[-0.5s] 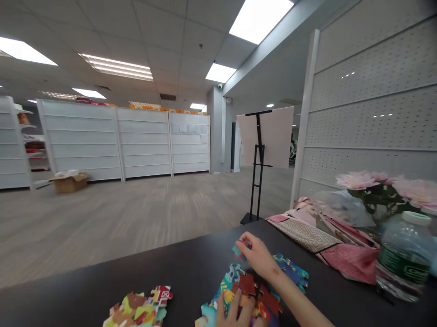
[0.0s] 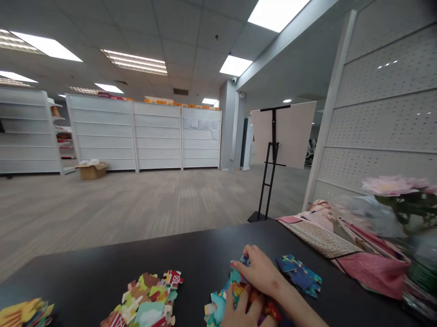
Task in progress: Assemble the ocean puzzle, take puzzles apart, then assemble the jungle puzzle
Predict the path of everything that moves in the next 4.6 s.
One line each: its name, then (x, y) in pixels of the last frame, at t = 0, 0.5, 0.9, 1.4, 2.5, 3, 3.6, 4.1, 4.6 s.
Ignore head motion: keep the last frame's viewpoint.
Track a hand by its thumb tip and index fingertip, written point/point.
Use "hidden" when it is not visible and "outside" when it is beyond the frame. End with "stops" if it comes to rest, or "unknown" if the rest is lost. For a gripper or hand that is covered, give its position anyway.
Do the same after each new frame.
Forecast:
blue ocean puzzle pieces: (246, 292) (244, 291) (238, 287) (236, 286) (254, 280) (242, 307) (240, 319) (237, 314) (232, 316)
right hand: (236, 262)/(243, 262) (252, 259)/(246, 255) (250, 278)/(244, 259) (244, 267)/(237, 254) (251, 259)/(245, 247) (251, 278)/(237, 266) (223, 277)/(217, 272) (221, 280)/(214, 271) (221, 290)/(212, 269)

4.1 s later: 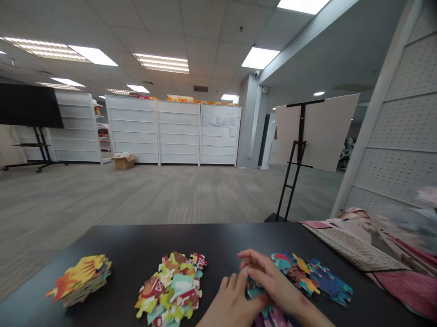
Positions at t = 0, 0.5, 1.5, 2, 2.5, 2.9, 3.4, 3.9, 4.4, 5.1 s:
blue ocean puzzle pieces: (259, 302) (255, 302) (272, 319) outside outside outside outside outside outside outside
left hand: (261, 321)/(271, 294) (244, 323)/(255, 283) outside/(254, 292) (246, 324)/(249, 305) outside/(235, 310) (264, 325)/(269, 304) outside/(280, 318) outside/(280, 317) outside outside
right hand: (246, 268)/(238, 260) (245, 277)/(236, 258) (289, 262)/(276, 249) (284, 260)/(267, 250) outside/(277, 297) outside/(296, 301) outside outside outside/(325, 316) outside/(307, 301)

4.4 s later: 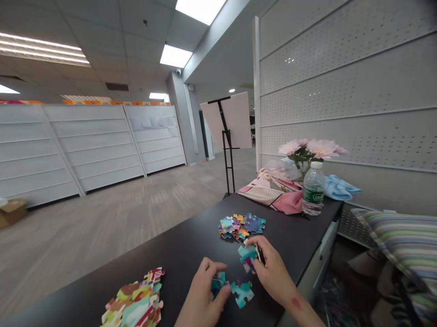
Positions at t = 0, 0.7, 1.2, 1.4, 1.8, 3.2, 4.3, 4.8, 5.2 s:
blue ocean puzzle pieces: (242, 268) (239, 268) (221, 268) (228, 268) (232, 274) (238, 227) (246, 229) (242, 233) (241, 242)
left hand: (228, 286)/(231, 271) (237, 294)/(239, 271) (218, 283)/(220, 253) (228, 295)/(229, 254) (240, 293)/(229, 253) (246, 249)/(227, 214) (226, 228)/(228, 216) (234, 240)/(236, 225) (253, 256)/(245, 222)
right hand: (255, 260)/(247, 246) (250, 258)/(238, 243) (226, 269)/(219, 252) (226, 272)/(223, 244) (236, 294)/(223, 241) (244, 219)/(241, 209) (234, 210)/(236, 208) (246, 230)/(241, 214) (242, 229)/(234, 217)

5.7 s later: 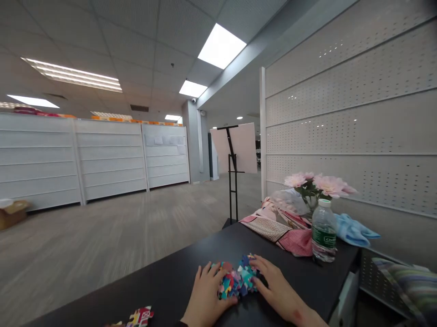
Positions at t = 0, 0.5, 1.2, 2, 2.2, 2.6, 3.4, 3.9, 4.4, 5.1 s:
blue ocean puzzle pieces: (238, 280) (236, 288) (237, 290) (251, 283) (249, 298) (249, 280) (245, 277) (251, 278) (251, 273) (248, 270)
left hand: (236, 305)/(231, 269) outside/(261, 319) (235, 318)/(224, 271) (243, 303)/(237, 275) (234, 312)/(234, 290) (269, 319)/(261, 279) outside/(254, 277) (243, 301)/(238, 271) (254, 302)/(243, 257) (247, 307)/(229, 255)
right hand: (253, 279)/(249, 264) (239, 276)/(228, 265) (236, 267)/(230, 259) (259, 267)/(255, 254) (238, 260)/(236, 248) (271, 320)/(261, 286) (255, 301)/(247, 265) (258, 269)/(253, 255) (267, 313)/(251, 275) (243, 268)/(237, 249)

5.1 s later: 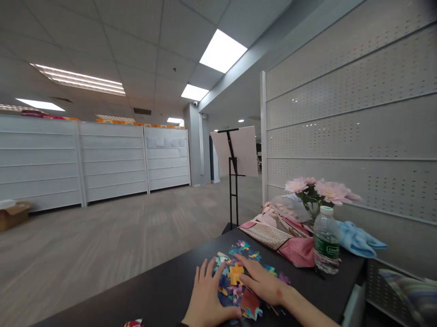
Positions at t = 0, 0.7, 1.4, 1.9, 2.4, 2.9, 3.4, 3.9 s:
blue ocean puzzle pieces: (244, 280) (250, 289) (244, 289) (243, 291) (253, 290) (253, 290) (256, 285) (255, 286)
left hand: (242, 321)/(226, 263) outside/(237, 285) (228, 310)/(238, 304) (214, 280)/(205, 261) outside/(235, 275) outside/(234, 291) (253, 306)/(242, 266) outside/(242, 281)
right hand: (239, 278)/(234, 257) (234, 253)/(234, 243) (255, 276)/(248, 273) (262, 282)/(258, 272) (244, 318)/(232, 281) (253, 282)/(250, 264) outside/(250, 289) (246, 263)/(243, 248)

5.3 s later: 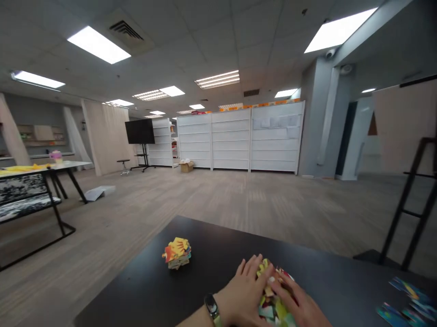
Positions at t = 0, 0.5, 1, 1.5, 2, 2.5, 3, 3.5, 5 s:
yellow-green farm puzzle pieces: (274, 295) (273, 300) (281, 298) (271, 296) (284, 315) outside (284, 317) outside (302, 292)
left hand: outside/(272, 265) outside/(278, 307) outside/(277, 273) (263, 318)/(264, 265) outside/(280, 315) outside/(294, 296) outside outside/(294, 312) unknown

